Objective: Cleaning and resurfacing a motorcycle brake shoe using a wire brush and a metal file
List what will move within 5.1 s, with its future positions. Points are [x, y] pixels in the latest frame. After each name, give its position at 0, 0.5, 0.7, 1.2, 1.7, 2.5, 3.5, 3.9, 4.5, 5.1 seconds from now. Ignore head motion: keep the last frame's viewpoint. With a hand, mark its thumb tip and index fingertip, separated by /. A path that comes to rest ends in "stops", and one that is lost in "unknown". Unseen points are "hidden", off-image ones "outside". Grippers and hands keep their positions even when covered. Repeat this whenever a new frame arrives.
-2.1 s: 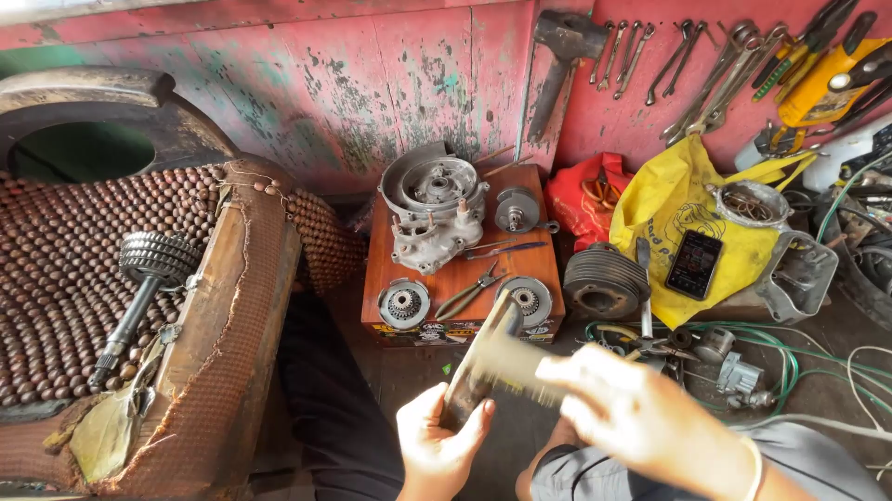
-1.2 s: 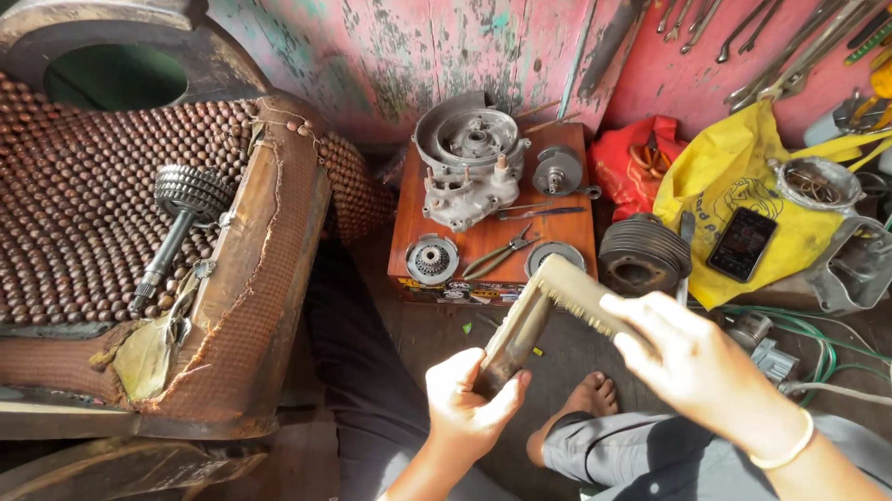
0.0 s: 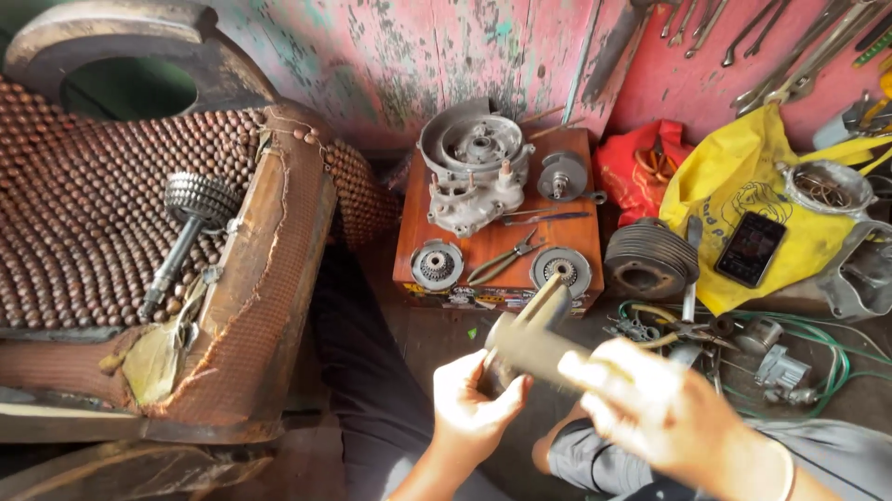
wire brush with wooden handle: [552, 356] [551, 357] [550, 352] [632, 279] [665, 314] [589, 359] [576, 334] [600, 323] [627, 369] [635, 377]
shallow grimy metal cover: [530, 327] [524, 331] [525, 332] [538, 343] [593, 362] [515, 349] [527, 356] [522, 354] [544, 401] [567, 438]
left hand: [522, 386]/[521, 374] [525, 387]/[522, 367] [527, 386]/[523, 367] [527, 407]/[509, 398] [560, 415]/[553, 380] [535, 366]/[506, 372] [539, 380]/[519, 370] [538, 383]/[519, 350] [571, 440]/[518, 402] [575, 472]/[541, 433]
right hand: [592, 403]/[566, 359] [593, 403]/[571, 357] [592, 398]/[569, 354] [647, 317]/[644, 272] [629, 377]/[660, 264] [599, 398]/[582, 336] [597, 372]/[580, 318] [611, 355]/[604, 303] [646, 345]/[616, 349] [639, 320]/[608, 293]

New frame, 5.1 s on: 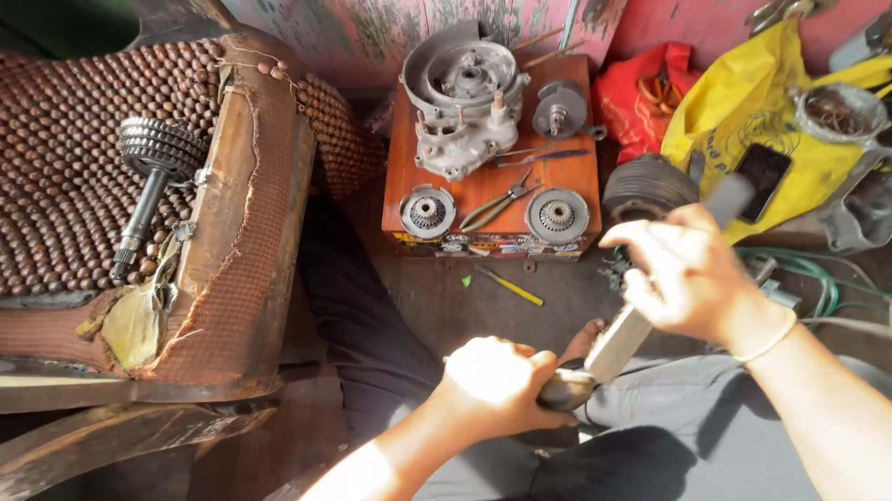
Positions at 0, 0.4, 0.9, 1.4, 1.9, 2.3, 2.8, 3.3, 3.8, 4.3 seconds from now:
wire brush with wooden handle: [630, 327] [602, 369] [625, 356] [622, 344] [627, 329] [590, 375] [588, 375] [618, 336] [635, 288] [608, 260]
shallow grimy metal cover: [557, 388] [549, 386] [557, 382] [558, 383] [547, 384] [536, 382] [529, 385] [545, 381] [542, 363] [517, 341]
left hand: [565, 420]/[531, 384] [551, 408]/[534, 372] [549, 415]/[531, 375] [550, 409]/[531, 377] [540, 417]/[520, 384] [547, 406]/[540, 381] [539, 404]/[522, 379] [549, 403]/[517, 388] [559, 392]/[499, 375] [531, 370]/[483, 325]
right hand: [637, 269]/[605, 241] [571, 359]/[540, 332] [596, 331]/[561, 283] [597, 306]/[564, 261] [609, 282]/[580, 238] [548, 370]/[521, 331] [550, 363]/[555, 359] [610, 289]/[582, 238] [653, 231]/[637, 169] [632, 222]/[635, 171]

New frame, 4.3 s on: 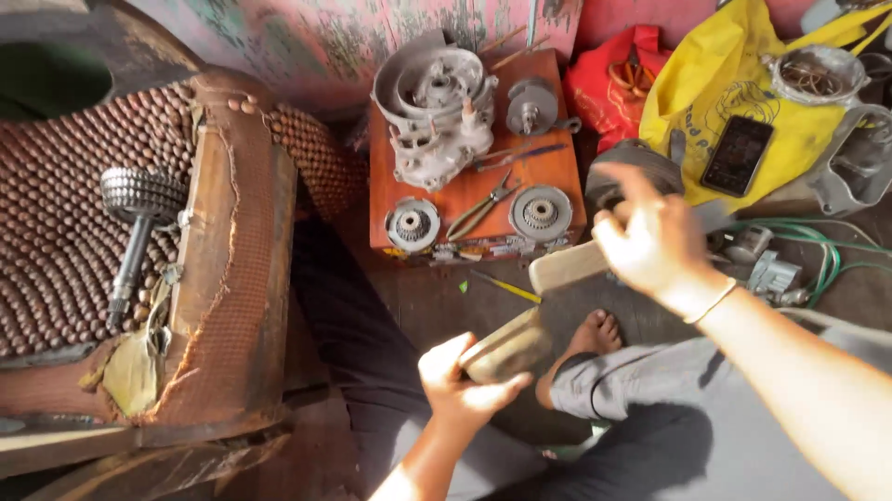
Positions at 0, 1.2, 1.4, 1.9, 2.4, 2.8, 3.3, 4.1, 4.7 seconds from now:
wire brush with wooden handle: [588, 259] [586, 333] [576, 334] [562, 324] [562, 334] [570, 333] [597, 335] [571, 365] [603, 339]
shallow grimy metal cover: [507, 349] [547, 322] [545, 315] [527, 297] [533, 310] [534, 331] [544, 367] [531, 383] [543, 372]
left hand: [524, 377]/[471, 336] [548, 387]/[514, 384] [549, 382]/[516, 365] [542, 371]/[514, 365] [538, 371]/[508, 360] [538, 388]/[510, 370] [538, 416]/[527, 380] [532, 427]/[530, 390] [540, 417]/[532, 385]
right hand: [607, 219]/[604, 168] [604, 273]/[593, 240] [596, 279]/[577, 250] [582, 280]/[565, 253] [584, 279]/[566, 254] [590, 270]/[576, 244] [581, 297]/[555, 278] [529, 358]/[516, 328] [584, 297]/[555, 272]

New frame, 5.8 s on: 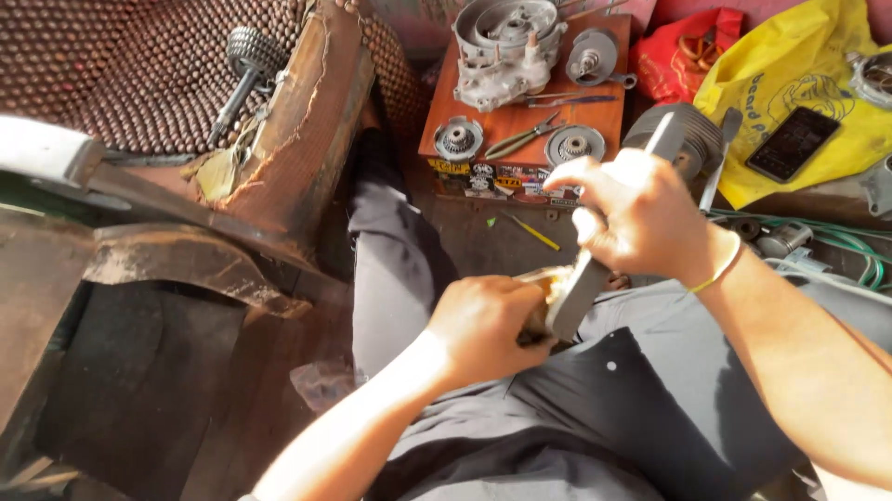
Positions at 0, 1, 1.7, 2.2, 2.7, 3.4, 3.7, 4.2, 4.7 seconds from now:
wire brush with wooden handle: [594, 264] [589, 250] [581, 231] [578, 284] [584, 248] [568, 241] [569, 233] [562, 239] [547, 259]
shallow grimy metal cover: [544, 299] [540, 255] [533, 237] [539, 266] [533, 252] [528, 251] [533, 253] [522, 247] [508, 237]
left hand: [544, 344]/[526, 318] [524, 303]/[535, 276] [527, 290]/[536, 258] [547, 321]/[532, 304] [541, 275]/[522, 264] [532, 294]/[518, 274] [541, 300]/[516, 283] [531, 291]/[508, 277] [524, 278]/[487, 263]
right hand: [579, 214]/[553, 179] [578, 195]/[552, 150] [575, 162]/[550, 128] [589, 230]/[565, 205] [613, 223]/[586, 209] [566, 255]/[575, 225] [569, 251]/[581, 225] [567, 258]/[567, 230] [555, 273]/[548, 245]

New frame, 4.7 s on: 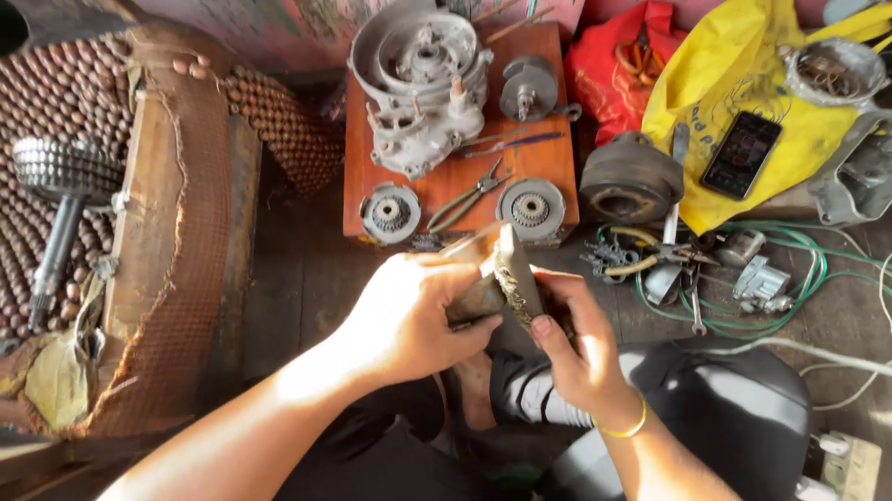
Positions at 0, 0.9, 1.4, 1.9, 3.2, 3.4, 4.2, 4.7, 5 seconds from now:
wire brush with wooden handle: [524, 295] [531, 291] [523, 271] [538, 263] [620, 284] [607, 300] [510, 315] [511, 303] [508, 310]
shallow grimy metal cover: [477, 281] [481, 277] [471, 271] [489, 284] [542, 291] [526, 298] [468, 298] [458, 313] [457, 311]
left hand: [496, 330]/[452, 315] [492, 334]/[443, 327] [478, 318]/[453, 304] [491, 351]/[458, 338] [492, 360]/[516, 247] [504, 367]/[503, 255] [478, 345]/[459, 254] [461, 349]/[448, 274] [459, 348]/[461, 278]
right hand: [533, 313]/[525, 278] [525, 319]/[531, 289] [526, 312]/[527, 271] [541, 292]/[543, 263] [596, 281]/[590, 263] [564, 313]/[593, 264] [508, 335]/[516, 285] [505, 323]/[523, 275] [505, 328]/[517, 281]

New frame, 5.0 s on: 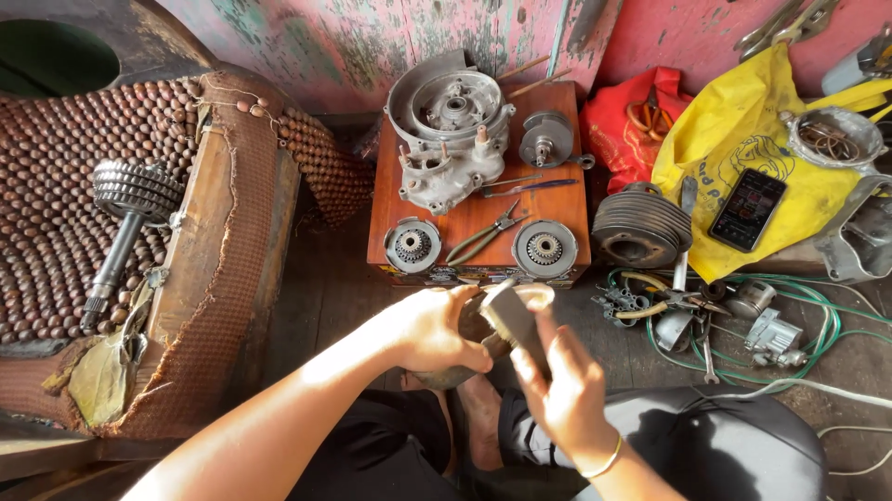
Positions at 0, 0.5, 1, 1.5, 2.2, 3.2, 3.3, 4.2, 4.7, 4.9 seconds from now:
wire brush with wooden handle: [524, 331] [607, 279] [610, 306] [609, 310] [526, 342] [525, 343] [528, 323] [529, 343] [515, 323] [509, 332]
shallow grimy metal cover: [477, 331] [510, 296] [525, 310] [529, 256] [489, 244] [490, 265] [384, 236] [519, 272] [488, 259] [479, 258]
left hand: [478, 364]/[480, 302] [496, 357]/[474, 249] [478, 367]/[506, 250] [517, 313]/[438, 164] [500, 322]/[493, 189] [503, 360]/[469, 204] [406, 327]/[400, 251] [530, 357]/[512, 194] [501, 344]/[486, 194] [491, 341]/[476, 195]
right hand: [521, 349]/[533, 305] [596, 302]/[621, 260] [587, 315]/[585, 281] [587, 322]/[589, 309] [530, 368]/[538, 325] [504, 357]/[521, 320] [519, 342]/[536, 312] [498, 355]/[516, 327] [518, 358]/[529, 320] [501, 351]/[511, 321]

